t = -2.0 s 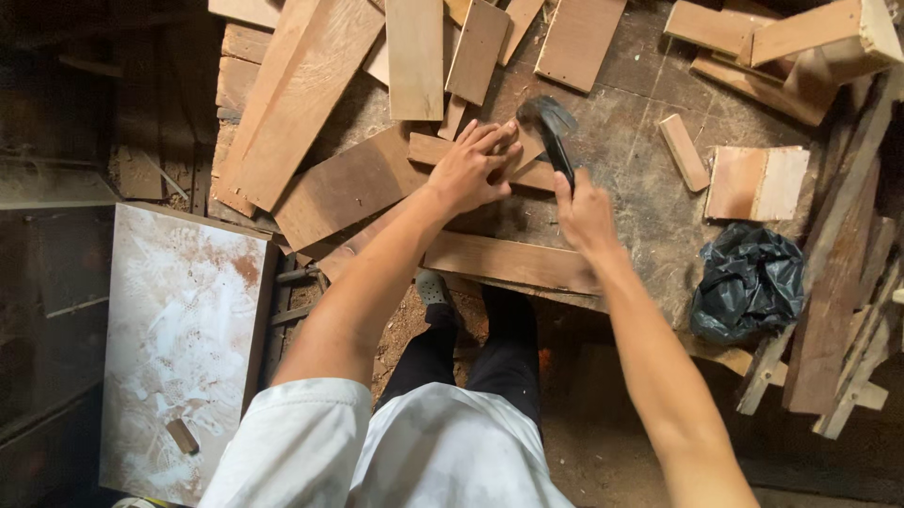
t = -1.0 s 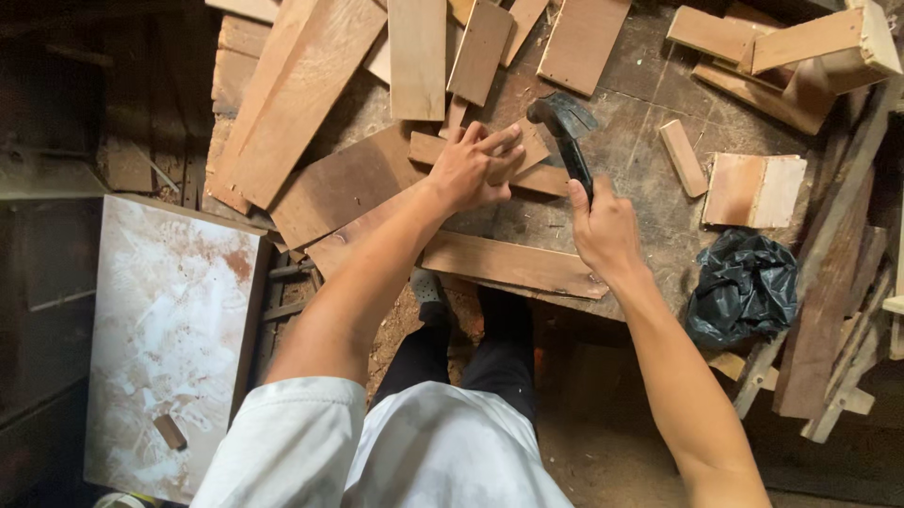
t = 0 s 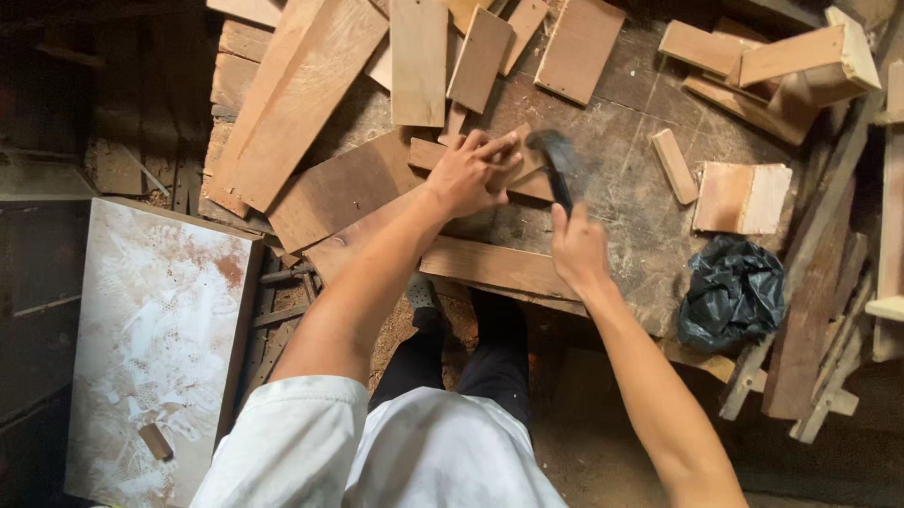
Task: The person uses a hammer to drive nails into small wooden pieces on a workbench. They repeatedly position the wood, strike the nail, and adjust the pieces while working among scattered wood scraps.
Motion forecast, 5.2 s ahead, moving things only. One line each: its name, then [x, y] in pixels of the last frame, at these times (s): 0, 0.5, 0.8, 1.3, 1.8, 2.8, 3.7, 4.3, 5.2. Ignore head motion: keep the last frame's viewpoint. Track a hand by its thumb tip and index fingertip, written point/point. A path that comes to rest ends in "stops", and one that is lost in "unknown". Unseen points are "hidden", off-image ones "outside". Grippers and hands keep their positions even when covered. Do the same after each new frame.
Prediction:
black claw hammer: [561, 186] [578, 175] [574, 190] [576, 189] [602, 198] [582, 183] [580, 206] [627, 214] [573, 181]
long thin wooden plank: [401, 210] [403, 205] [406, 210] [404, 208] [409, 211] [407, 210] [410, 201] [430, 154] [448, 142]
left hand: [505, 202]/[519, 154] [502, 199]/[519, 157] [503, 200]/[519, 155] [504, 197]/[518, 159] [504, 201]/[517, 159] [507, 202]/[524, 161] [505, 198]/[516, 167] [485, 114]/[492, 59] [501, 144]/[538, 109]
right hand: [557, 207]/[570, 217] [570, 199]/[575, 215] [566, 210]/[575, 228] [566, 213]/[572, 230] [588, 226]/[588, 240] [565, 203]/[565, 217] [571, 222]/[573, 241] [623, 229]/[632, 238] [571, 196]/[583, 204]

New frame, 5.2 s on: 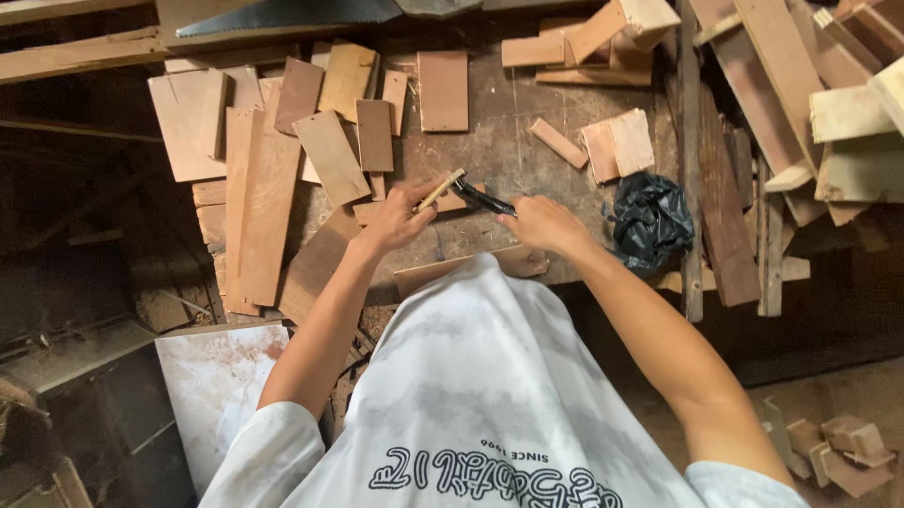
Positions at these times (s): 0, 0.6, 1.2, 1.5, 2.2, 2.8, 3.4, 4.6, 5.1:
black claw hammer: [499, 206] [501, 206] [494, 221] [500, 213] [504, 212] [509, 205] [516, 183] [521, 206] [537, 182]
long thin wooden plank: [395, 226] [406, 238] [398, 236] [371, 227] [368, 221] [390, 233] [390, 201] [445, 207] [409, 183]
left hand: [431, 211]/[446, 175] [439, 199]/[433, 209] [441, 200]/[435, 208] [457, 176]/[426, 200] [473, 156]/[438, 178] [450, 203]/[457, 188] [463, 157]/[456, 150] [513, 149]/[474, 168] [477, 127]/[454, 155]
right hand: [501, 219]/[516, 217] [506, 217]/[523, 216] [495, 229]/[510, 234] [498, 235]/[519, 240] [504, 231]/[515, 238] [508, 222]/[524, 226] [519, 206]/[531, 212] [513, 220]/[516, 229] [535, 181]/[546, 192]

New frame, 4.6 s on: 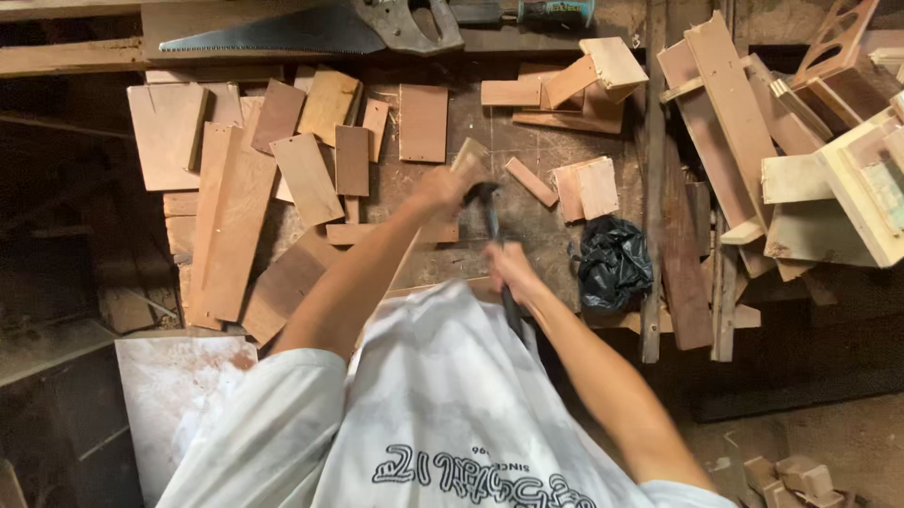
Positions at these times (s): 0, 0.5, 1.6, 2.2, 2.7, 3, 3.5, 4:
black claw hammer: [494, 234] [511, 211] [473, 236] [473, 236] [466, 231] [464, 227] [470, 224] [481, 223]
long thin wooden plank: [420, 233] [385, 208] [380, 240] [387, 245] [380, 255] [382, 258] [369, 265] [378, 257]
left hand: [485, 180]/[449, 196] [452, 158]/[431, 183] [414, 181]/[411, 185] [423, 193]/[410, 208] [419, 199]/[409, 211] [422, 213]/[412, 221] [408, 213]/[401, 228] [422, 210]/[411, 223]
right hand: [485, 248]/[487, 257] [508, 211]/[518, 222] [475, 221]/[479, 221] [496, 164]/[498, 166] [456, 270]/[457, 264] [451, 266]/[455, 259] [468, 243]/[485, 216] [472, 235]/[482, 243]

